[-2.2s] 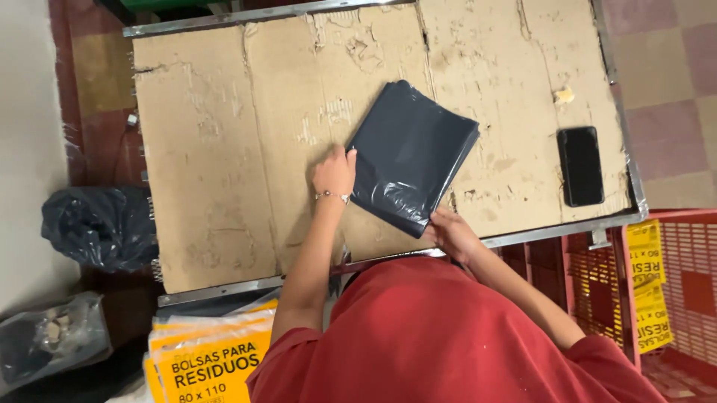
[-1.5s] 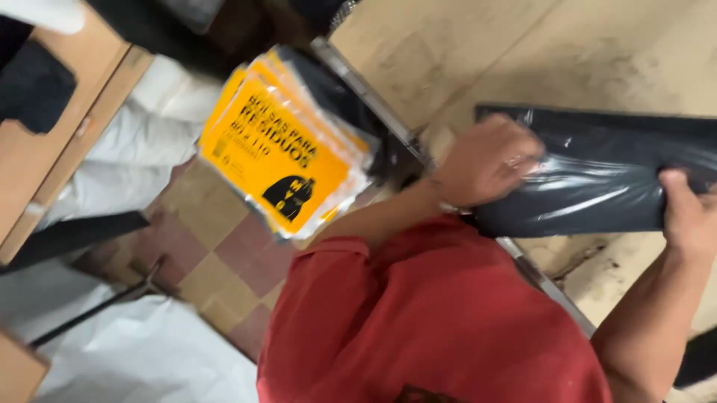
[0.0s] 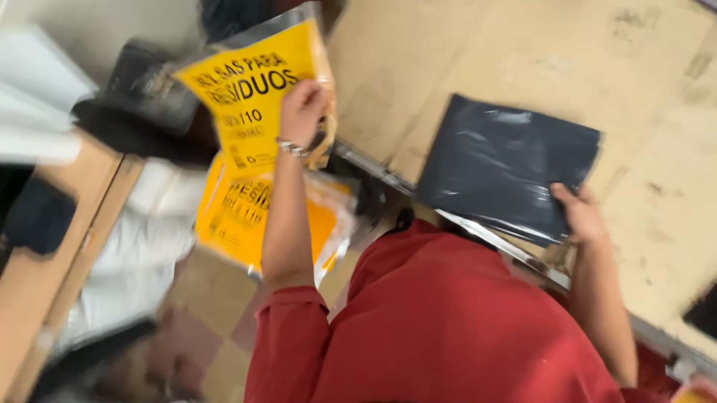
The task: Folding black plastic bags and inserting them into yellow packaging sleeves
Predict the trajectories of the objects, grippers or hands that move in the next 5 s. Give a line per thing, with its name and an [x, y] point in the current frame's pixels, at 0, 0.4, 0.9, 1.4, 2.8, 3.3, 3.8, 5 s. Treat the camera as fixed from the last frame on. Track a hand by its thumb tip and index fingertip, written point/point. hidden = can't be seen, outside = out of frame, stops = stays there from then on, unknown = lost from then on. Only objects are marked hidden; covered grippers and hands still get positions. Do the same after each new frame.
black plastic bag: [510, 168] [560, 222] [548, 221] [551, 218] [493, 161] [491, 168] [541, 153] outside
yellow printed packaging sleeve: [260, 98] [479, 18] [518, 33] [514, 36] [495, 17] [500, 67] [551, 114] outside
left hand: [326, 95]/[326, 94] [508, 94]/[507, 97] [516, 116]/[508, 119] [516, 115]/[509, 117] [429, 111]/[435, 87] [427, 155]/[447, 131] [462, 174]/[483, 160] [648, 265]/[654, 269]
right hand: [553, 182]/[553, 179] [603, 254]/[605, 249] [590, 255]/[590, 250] [593, 252]/[594, 248] [556, 119]/[562, 117] [559, 143]/[554, 151] [602, 199]/[593, 209] outside

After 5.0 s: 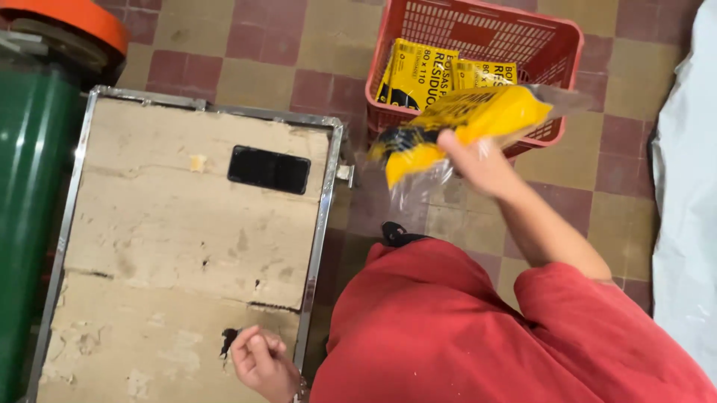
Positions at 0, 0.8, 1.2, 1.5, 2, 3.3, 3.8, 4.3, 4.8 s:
yellow printed packaging sleeve: [468, 125] [452, 120] hidden hidden hidden hidden hidden hidden hidden
black plastic bag: hidden hidden hidden hidden hidden outside outside [87, 402] outside
left hand: [255, 335]/[257, 330] [297, 321]/[298, 314] [270, 400]/[266, 394] outside [138, 401]/[138, 398] outside outside outside outside
right hand: [442, 132]/[452, 158] [352, 231]/[367, 232] [249, 315]/[250, 310] [209, 344]/[177, 358] [219, 335]/[192, 349] [251, 356]/[250, 356] [125, 299]/[148, 276] [198, 281]/[217, 275] [236, 392]/[212, 387]

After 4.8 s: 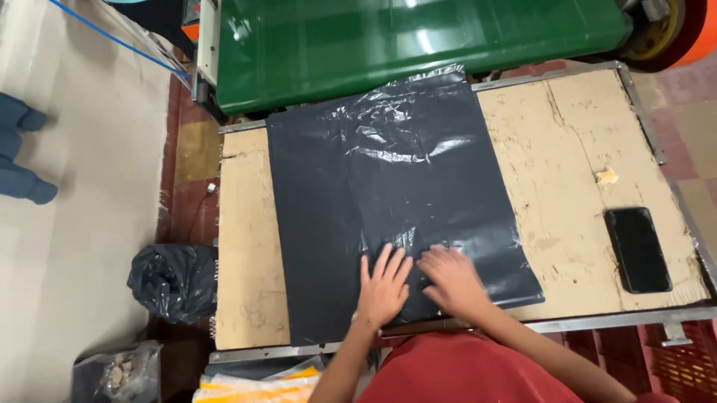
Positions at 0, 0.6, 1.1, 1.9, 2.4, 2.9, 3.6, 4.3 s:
black plastic bag: [394, 207] [395, 204] [396, 202] [392, 223] [383, 224] [395, 251] [410, 249] [412, 254]
left hand: [396, 284]/[395, 257] [376, 175]/[368, 157] [323, 142]/[343, 141] [290, 169]/[292, 153] [279, 223]/[280, 223] [359, 304]/[354, 286] [410, 246]/[401, 216] [356, 319]/[351, 319]
right hand: [431, 287]/[428, 264] [445, 128]/[465, 110] [456, 99]/[461, 89] [462, 135]/[448, 122] [511, 184]/[516, 192] [455, 297]/[460, 279] [394, 244]/[408, 206] [379, 328]/[374, 288]

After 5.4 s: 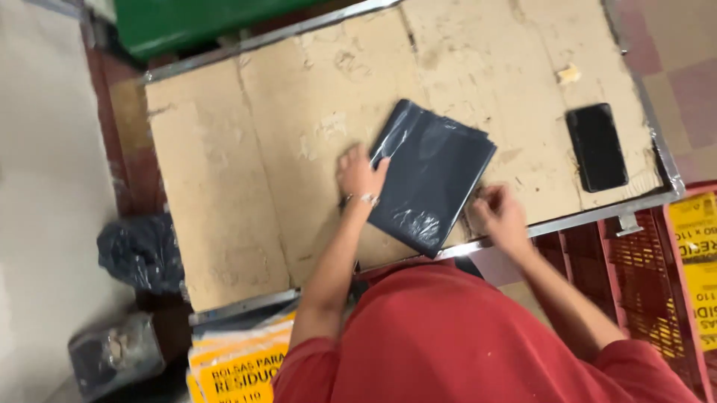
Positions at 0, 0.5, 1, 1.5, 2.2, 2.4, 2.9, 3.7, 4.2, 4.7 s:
black plastic bag: [426, 177] [378, 179] [363, 163] [365, 169] [448, 207] [459, 221] [427, 206] [425, 206] [410, 194] [348, 204]
yellow printed packaging sleeve: [247, 375] [247, 375] [251, 392] [232, 401] [272, 138] [294, 127] [281, 125] [273, 127] [271, 129] [265, 118]
left hand: [385, 160]/[365, 151] [313, 251]/[303, 238] [317, 361]/[297, 360] [246, 391]/[249, 399] [347, 144]/[342, 146] [360, 173]/[347, 160] [342, 163]/[337, 172] [338, 164]/[331, 157] [329, 169]/[325, 156] [282, 216]/[268, 197]
right hand: [471, 202]/[484, 194] [424, 146]/[426, 117] [397, 154]/[403, 143] [402, 163]/[401, 151] [491, 208]/[491, 209] [503, 219]/[503, 222] [470, 201]/[469, 201] [466, 198]/[467, 200] [447, 184]/[449, 185] [395, 236]/[399, 247]

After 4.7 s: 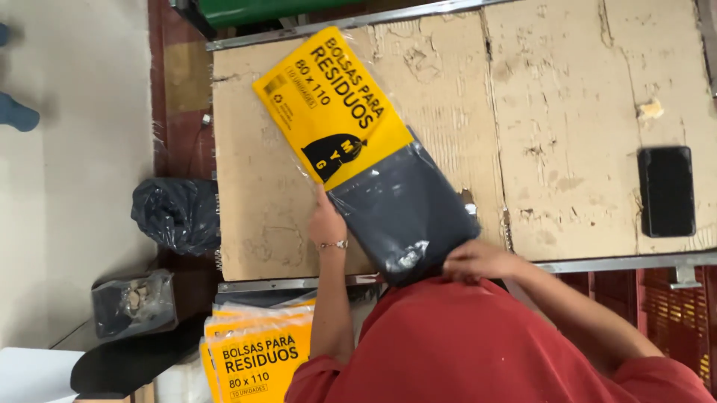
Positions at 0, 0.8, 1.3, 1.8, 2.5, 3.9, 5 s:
black plastic bag: [401, 210] [422, 221] [435, 146] [465, 187] outside hidden hidden
yellow printed packaging sleeve: [333, 110] [405, 192] [433, 144] [458, 187] outside hidden hidden
left hand: [331, 209]/[321, 188] [378, 284]/[385, 257] [396, 238]/[408, 225] [437, 269]/[444, 260] [517, 246]/[523, 249] [350, 193]/[352, 192] [386, 58]/[388, 69]
right hand: [446, 252]/[447, 264] [476, 231]/[477, 236] [493, 219]/[488, 222] [474, 218]/[458, 230] outside [476, 186]/[484, 169] [482, 185]/[490, 169]

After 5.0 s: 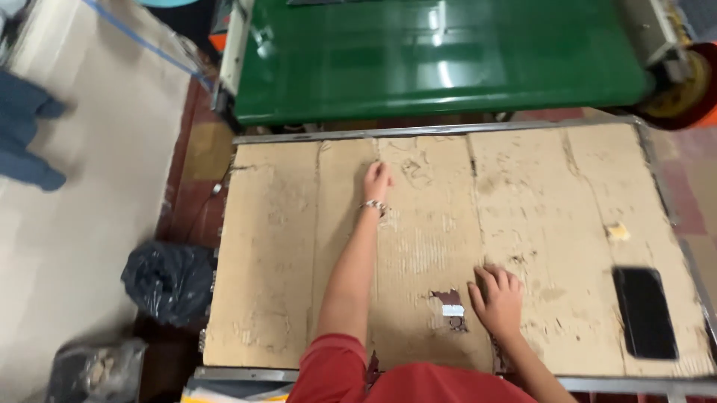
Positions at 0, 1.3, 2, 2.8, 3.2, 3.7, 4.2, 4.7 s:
black plastic bag: [336, 2] [380, 257] [395, 210] [406, 236] [403, 235] [410, 230] [412, 234] [412, 267]
left hand: [387, 162]/[388, 170] [207, 400]/outside [299, 300]/[281, 313] [412, 236]/[400, 204] [409, 218]/[402, 199] [404, 205]/[403, 189] [367, 183]/[368, 171] [297, 199]/[297, 198]
right hand: [470, 283]/[477, 268] [536, 374]/[525, 360] [515, 278]/[519, 284] [433, 270]/[434, 246] [475, 146]/[502, 126] [452, 182]/[456, 161] [481, 144]/[488, 140] [509, 193]/[497, 192]

